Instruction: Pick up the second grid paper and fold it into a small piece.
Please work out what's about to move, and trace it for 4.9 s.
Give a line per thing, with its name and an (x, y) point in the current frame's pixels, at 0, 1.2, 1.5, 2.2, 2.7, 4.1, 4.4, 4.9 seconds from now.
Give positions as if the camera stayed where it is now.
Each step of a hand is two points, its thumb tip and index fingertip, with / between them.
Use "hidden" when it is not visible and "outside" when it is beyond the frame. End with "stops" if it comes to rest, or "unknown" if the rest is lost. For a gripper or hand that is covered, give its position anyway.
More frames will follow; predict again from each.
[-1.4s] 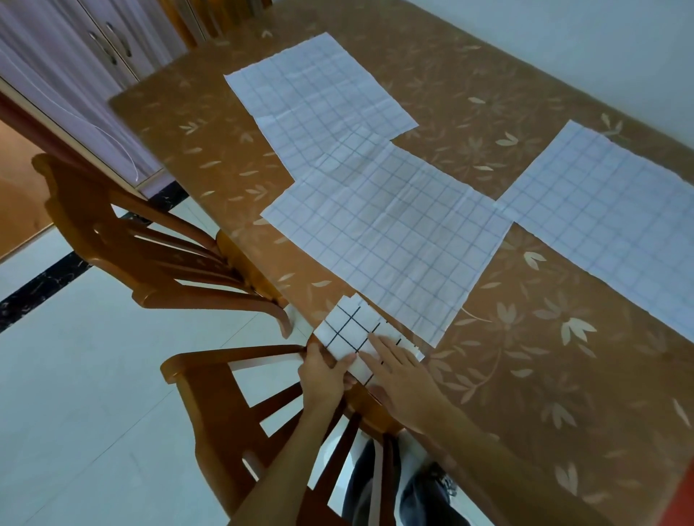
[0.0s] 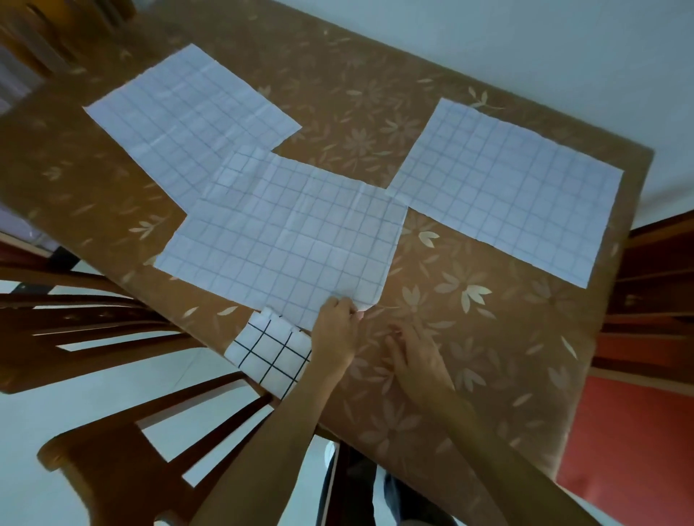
white grid paper: (287, 235) (514, 233) (644, 202) outside outside outside outside outside
left hand: (360, 311)/(354, 315) (458, 172)/(429, 84) outside unknown
right hand: (392, 339)/(387, 325) outside outside unknown

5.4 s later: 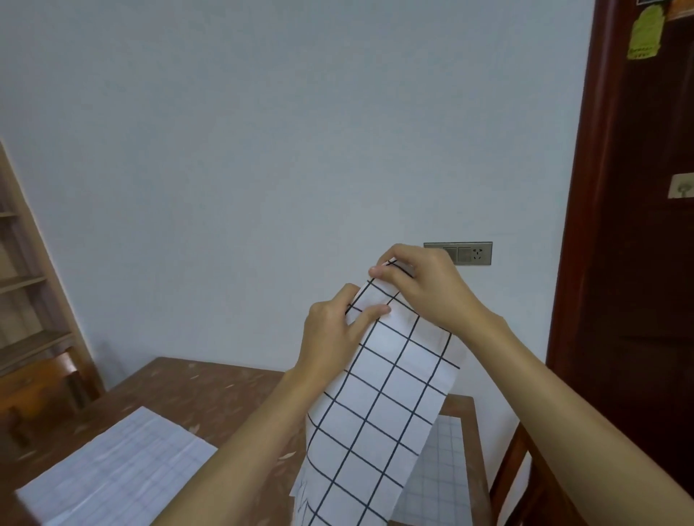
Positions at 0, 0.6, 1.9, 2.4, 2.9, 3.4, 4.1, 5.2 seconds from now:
white grid paper: (374, 396) (362, 373) (487, 407) (436, 390) (436, 420) (439, 421) (413, 396) (410, 386)
left hand: (386, 307)/(353, 315) (341, 341)/(310, 352) (396, 427)/(397, 432) (302, 360)/(306, 360) (436, 353)/(416, 325) (406, 329)/(401, 318) (379, 301)/(380, 299) (353, 335)/(342, 317)
right hand: (375, 266)/(376, 275) (434, 256)/(429, 266) (524, 252)/(516, 253) (541, 288)/(533, 291) (425, 304)/(426, 310) (462, 326)/(473, 325) (447, 308)/(446, 314) (417, 325)/(426, 299)

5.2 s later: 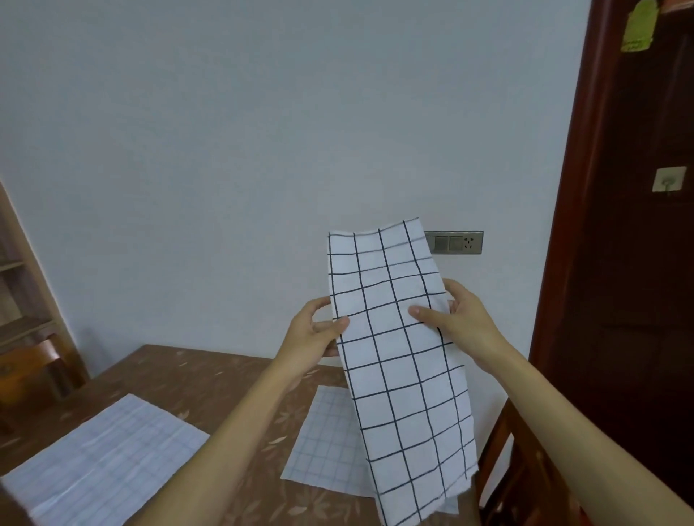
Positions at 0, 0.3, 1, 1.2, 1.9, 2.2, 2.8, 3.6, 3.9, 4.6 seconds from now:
white grid paper: (403, 369) (380, 403) (397, 356) (385, 358) (377, 350) (373, 355) (407, 347) (382, 340) (386, 326) (383, 346)
left hand: (348, 319)/(337, 301) (328, 307)/(336, 285) (354, 309)/(341, 275) (343, 318)/(344, 285) (332, 287)/(330, 274) (323, 282)/(325, 271) (366, 313)/(364, 320) (352, 322)/(348, 302) (342, 325)/(346, 312) (340, 319)/(336, 316)
right hand: (412, 309)/(420, 284) (413, 324)/(436, 266) (417, 316)/(417, 302) (413, 298)/(413, 292) (417, 297)/(415, 281) (416, 295)/(418, 287) (430, 260)/(428, 264) (413, 323)/(407, 307) (422, 323)/(412, 311) (420, 311)/(414, 293)

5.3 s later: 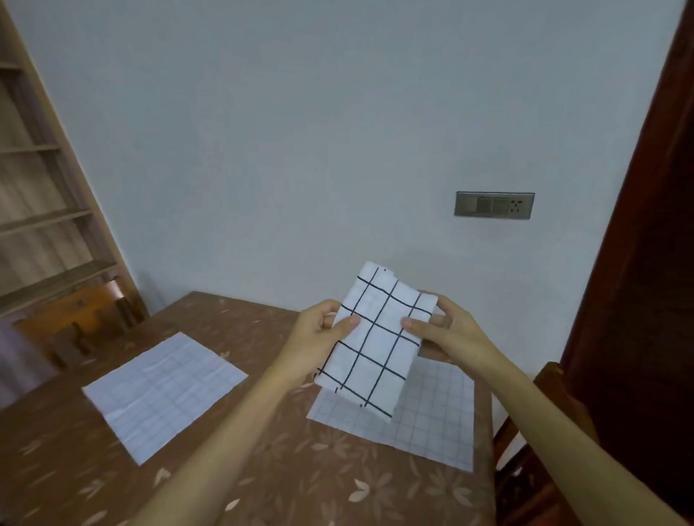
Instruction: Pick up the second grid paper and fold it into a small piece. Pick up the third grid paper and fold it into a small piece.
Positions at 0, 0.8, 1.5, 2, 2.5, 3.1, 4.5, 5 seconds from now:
white grid paper: (375, 338) (307, 425) (147, 457) (112, 485) (82, 509) (89, 513) (97, 484) (97, 484)
left hand: (355, 322)/(351, 333) (287, 437)/(303, 441) (142, 474)/(163, 467) unknown
right hand: (404, 322)/(410, 295) (327, 414)/(329, 399) unknown

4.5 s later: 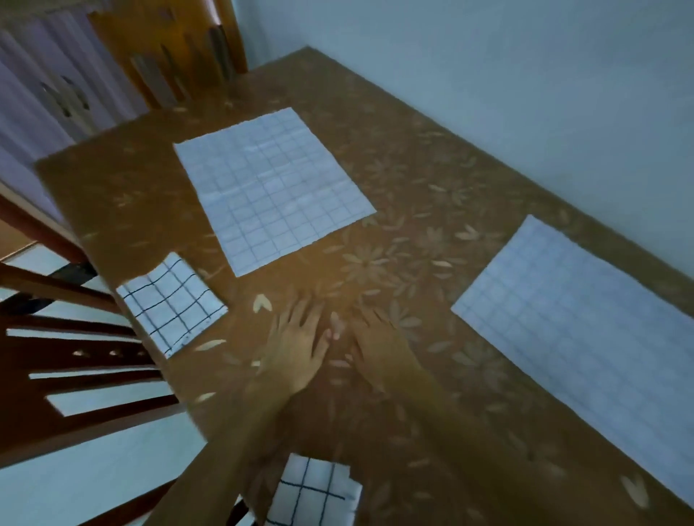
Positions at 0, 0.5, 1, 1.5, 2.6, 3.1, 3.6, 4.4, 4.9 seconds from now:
white grid paper: (591, 331) (591, 331) (591, 331) (589, 336) outside outside outside outside outside
left hand: (329, 325)/(320, 298) (514, 354)/(510, 341) (632, 455)/(639, 412) (622, 433)/(628, 428) outside unknown
right hand: (350, 351)/(349, 329) (588, 388)/(577, 366) (692, 453)/outside (692, 492)/(683, 451) unknown

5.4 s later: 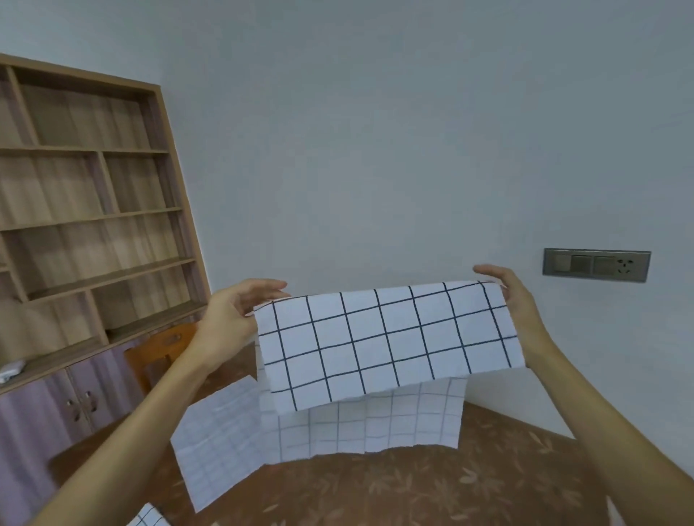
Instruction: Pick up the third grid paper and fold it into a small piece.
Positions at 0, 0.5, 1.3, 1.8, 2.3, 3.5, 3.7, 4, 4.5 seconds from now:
white grid paper: (382, 358) (403, 357) (400, 357) (444, 399) (412, 429) (427, 387) (430, 387) (405, 377) (416, 344)
left hand: (280, 316)/(285, 287) (284, 296)/(287, 297) (273, 289)/(280, 285) (300, 290)/(311, 287) (435, 335)/(433, 316) (363, 313)/(364, 301) (352, 313)/(359, 301) (339, 281)/(343, 270) (346, 338)/(354, 336)
right hand: (487, 279)/(473, 271) (509, 306)/(506, 307) (524, 285)/(520, 288) (479, 304)/(482, 282) (435, 330)/(433, 287) (488, 293)/(475, 306) (490, 295)/(475, 292) (452, 379)/(443, 354) (457, 349)/(452, 328)

